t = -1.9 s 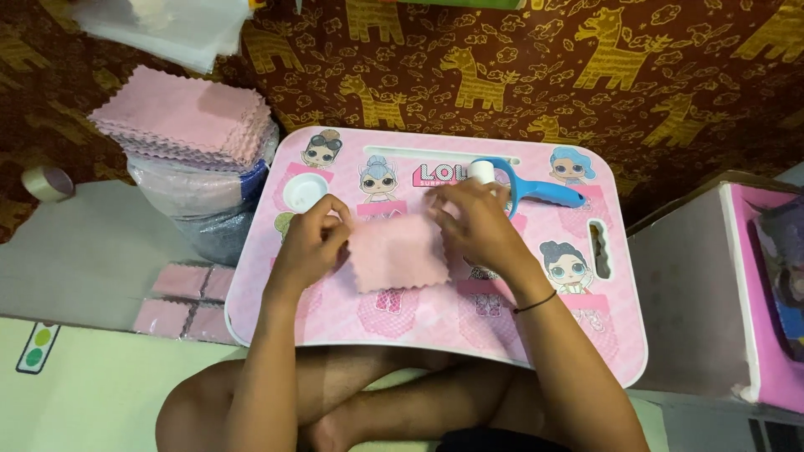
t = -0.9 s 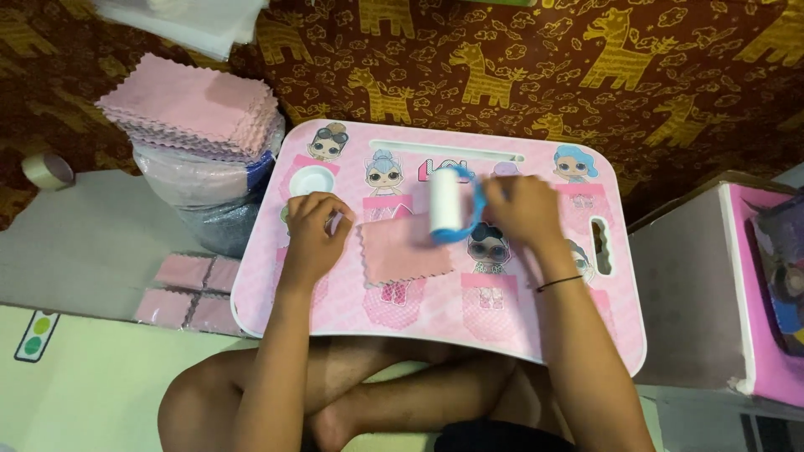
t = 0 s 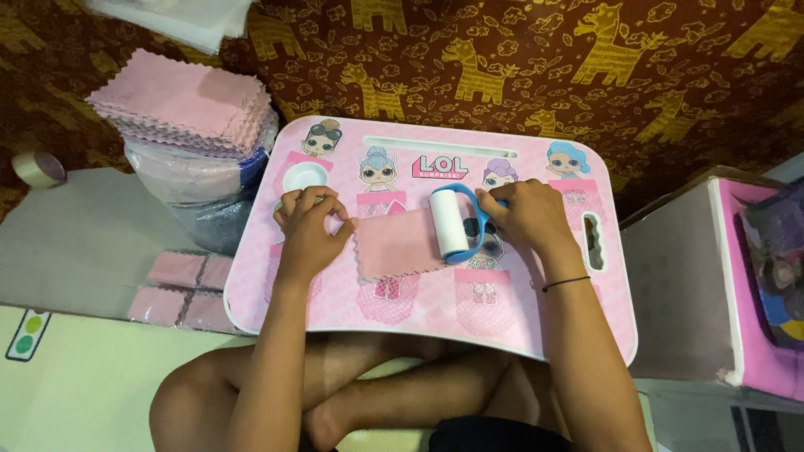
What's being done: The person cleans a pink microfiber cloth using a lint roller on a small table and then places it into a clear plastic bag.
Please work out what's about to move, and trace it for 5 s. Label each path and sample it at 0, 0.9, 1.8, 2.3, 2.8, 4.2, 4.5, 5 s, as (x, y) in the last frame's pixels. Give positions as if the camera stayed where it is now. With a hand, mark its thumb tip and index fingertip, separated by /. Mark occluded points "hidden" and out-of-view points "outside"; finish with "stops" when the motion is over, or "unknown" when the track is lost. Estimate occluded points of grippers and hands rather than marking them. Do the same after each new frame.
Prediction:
pink microfiber cloth: (400, 244) (394, 241) (391, 246) (385, 252) (385, 252) (395, 246) (390, 241) (390, 252)
blue-handled lint roller: (475, 221) (395, 230) (469, 218) (457, 239) (386, 252) (454, 264) (439, 259) (414, 219)
left hand: (354, 225)/(344, 223) (319, 200)/(328, 211) (340, 216)/(338, 219) (336, 211)/(336, 216) (333, 209)/(333, 216) (359, 232)/(354, 228) stops
right hand: (483, 194)/(486, 206) (402, 201)/(423, 218) (476, 186)/(499, 206) (467, 207)/(489, 229) (394, 223)/(416, 237) (475, 293)/(473, 262) (458, 288)/(456, 268) (431, 244)/(427, 223)

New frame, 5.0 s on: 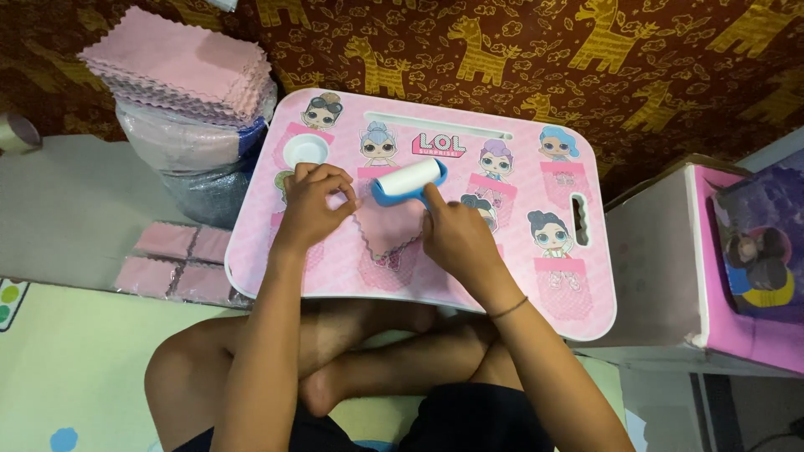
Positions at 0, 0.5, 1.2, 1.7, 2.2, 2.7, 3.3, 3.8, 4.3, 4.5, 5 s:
pink microfiber cloth: (393, 221) (393, 214) (388, 228) (388, 228) (393, 212) (396, 215) (392, 210) (387, 218) (370, 180) (367, 186) (372, 200)
blue-handled lint roller: (416, 191) (448, 245) (391, 213) (393, 219) (421, 259) (494, 173) (497, 167) stops
left hand: (354, 205)/(352, 203) (354, 205)/(352, 203) (333, 179)/(339, 186) (335, 180)/(340, 188) (350, 198)/(348, 196) (354, 206)/(353, 196) (342, 188)/(344, 189) (339, 179)/(343, 185) (358, 200)/(329, 213) (349, 200)/(328, 206) (324, 187)/(345, 182)
right hand: (431, 216)/(427, 196) (463, 274)/(462, 252) (402, 237)/(399, 217) (400, 249)/(398, 223) (436, 288)/(442, 258) (521, 184)/(510, 165) (424, 180)/(415, 164) (394, 206)/(396, 199) (384, 181)/(390, 172) (389, 191)/(379, 174) (395, 193)/(373, 190)

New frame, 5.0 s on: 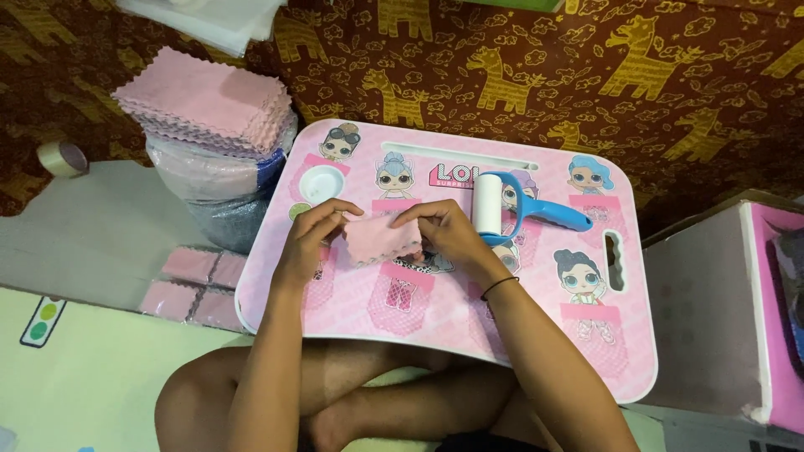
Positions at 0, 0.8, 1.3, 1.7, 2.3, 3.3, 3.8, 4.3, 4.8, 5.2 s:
pink microfiber cloth: (382, 237) (384, 238) (391, 240) (404, 244) (399, 240) (400, 244) (401, 242) (412, 241) (396, 243) (403, 249)
blue-handled lint roller: (516, 206) (518, 207) (502, 191) (411, 236) (470, 226) (405, 238) (472, 228) (420, 236) (462, 225) (477, 217)
left hand: (338, 218)/(360, 212) (351, 224)/(347, 223) (370, 232)/(359, 224) (369, 255)/(368, 225) (380, 260)/(376, 228) (362, 220)/(360, 211) (382, 254)/(378, 229) (370, 236)/(374, 215) (366, 246)/(376, 220) (388, 260)/(381, 236)
right hand: (411, 226)/(388, 222) (534, 189)/(520, 178) (527, 181)/(526, 200) (423, 222)/(439, 232) (483, 213)/(498, 230) (416, 218)/(431, 231) (483, 210)/(496, 225) (431, 215)/(441, 226) (472, 207)/(481, 217) (490, 202)/(503, 220)

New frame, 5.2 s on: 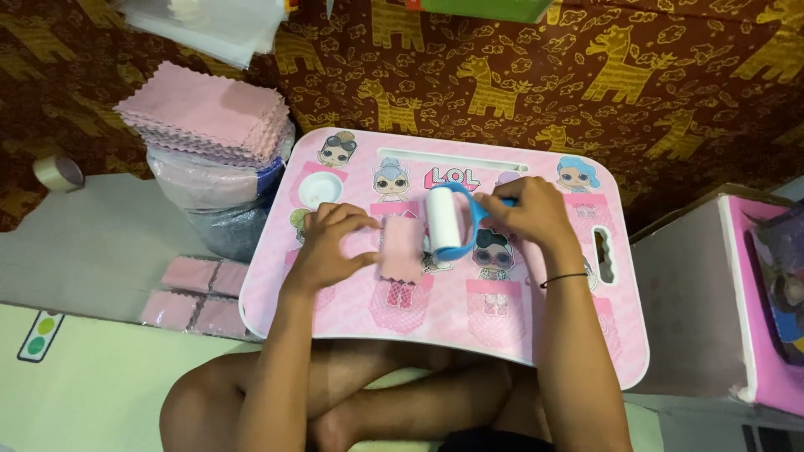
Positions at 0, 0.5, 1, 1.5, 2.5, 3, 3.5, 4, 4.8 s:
blue-handled lint roller: (470, 216) (444, 232) (437, 234) (447, 245) (453, 229) (447, 225) (455, 158) outside outside
left hand: (386, 261)/(378, 238) (392, 276)/(377, 234) (385, 250)/(374, 218) (381, 255)/(377, 225) (373, 241)/(377, 220) (373, 240)/(380, 227) (376, 242)/(385, 227) (378, 244)/(388, 232) (375, 242)/(382, 229)
right hand: (482, 202)/(495, 219) (453, 217)/(474, 235) (447, 220)/(461, 233) (457, 227)/(470, 237) (463, 214)/(477, 228) (457, 207)/(470, 225) (484, 208)/(486, 181) (487, 82)/(500, 71) (475, 155)/(469, 153)

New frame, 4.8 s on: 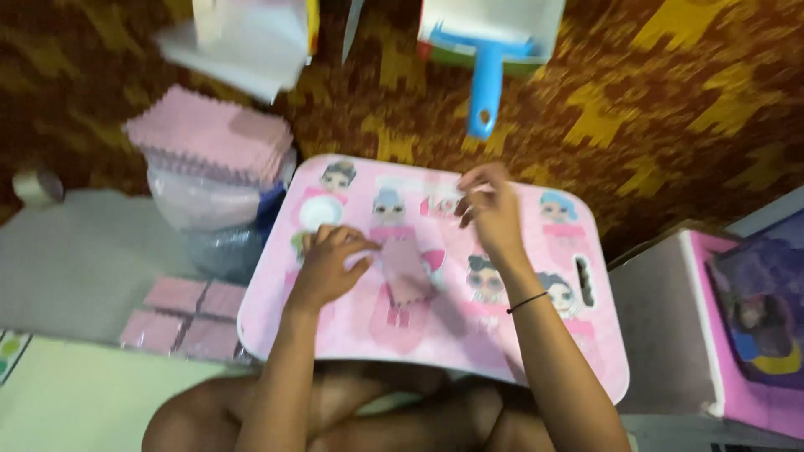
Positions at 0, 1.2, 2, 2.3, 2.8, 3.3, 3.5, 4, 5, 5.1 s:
pink microfiber cloth: (406, 270) (430, 262) (433, 253) (431, 252) (458, 234) (452, 241) (455, 259) (472, 203) (473, 209) (463, 216)
clear plastic bag: hidden hidden (260, 63) (274, 55) (380, 226) (414, 236) (428, 261) (420, 257) stops
left hand: (372, 263)/(378, 251) (307, 182)/(297, 164) (245, 53)/(247, 52) (263, 70)/(265, 72) (349, 202)/(350, 210) (360, 215)/(372, 204) (400, 240)/(408, 241) (401, 251)/(396, 227) (419, 247)/(422, 241) (410, 233)/(410, 231)
right hand: (471, 185)/(465, 183) (429, 256)/(420, 225) (431, 244)/(422, 221) (432, 243)/(422, 217) (463, 222)/(447, 220) (451, 228)/(449, 233) (440, 249)/(441, 254) (473, 209)/(475, 187) (474, 209)/(499, 170) (464, 216)/(481, 174)

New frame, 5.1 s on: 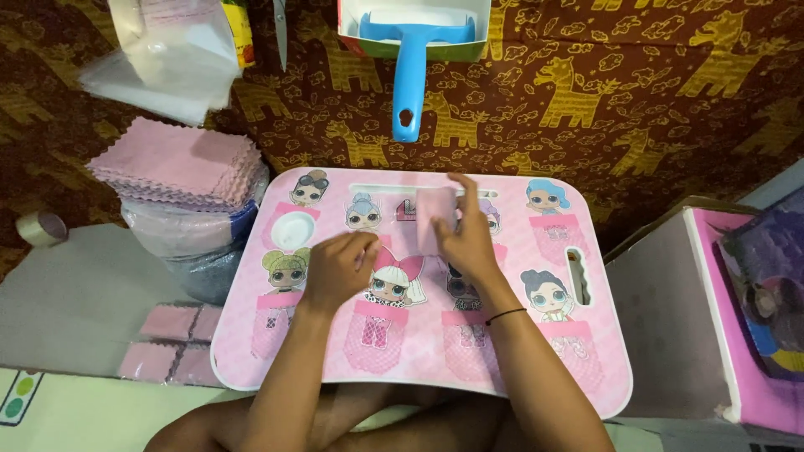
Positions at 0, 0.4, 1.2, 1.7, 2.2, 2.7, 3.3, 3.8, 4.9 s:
pink microfiber cloth: (436, 220) (424, 229) (426, 227) (427, 236) (415, 243) (404, 243) (396, 250) (403, 247) (402, 253)
clear plastic bag: (392, 271) (395, 266) (391, 269) (388, 272) (388, 284) (396, 283) (397, 283) (409, 285) (404, 265)
left hand: (378, 243)/(379, 241) (382, 264)/(390, 220) (386, 250)/(383, 249) (388, 256)/(377, 251) (398, 269)/(399, 259) (403, 262)/(391, 249) (401, 261)/(387, 247) (396, 249)/(393, 240) (397, 255)/(386, 220)
right hand: (437, 219)/(450, 172) (430, 238)/(424, 188) (439, 236)/(432, 191) (439, 245)/(428, 195) (426, 252)/(409, 206) (410, 246)/(402, 211) (404, 251)/(397, 244) (402, 255)/(406, 239) (416, 240)/(409, 213)

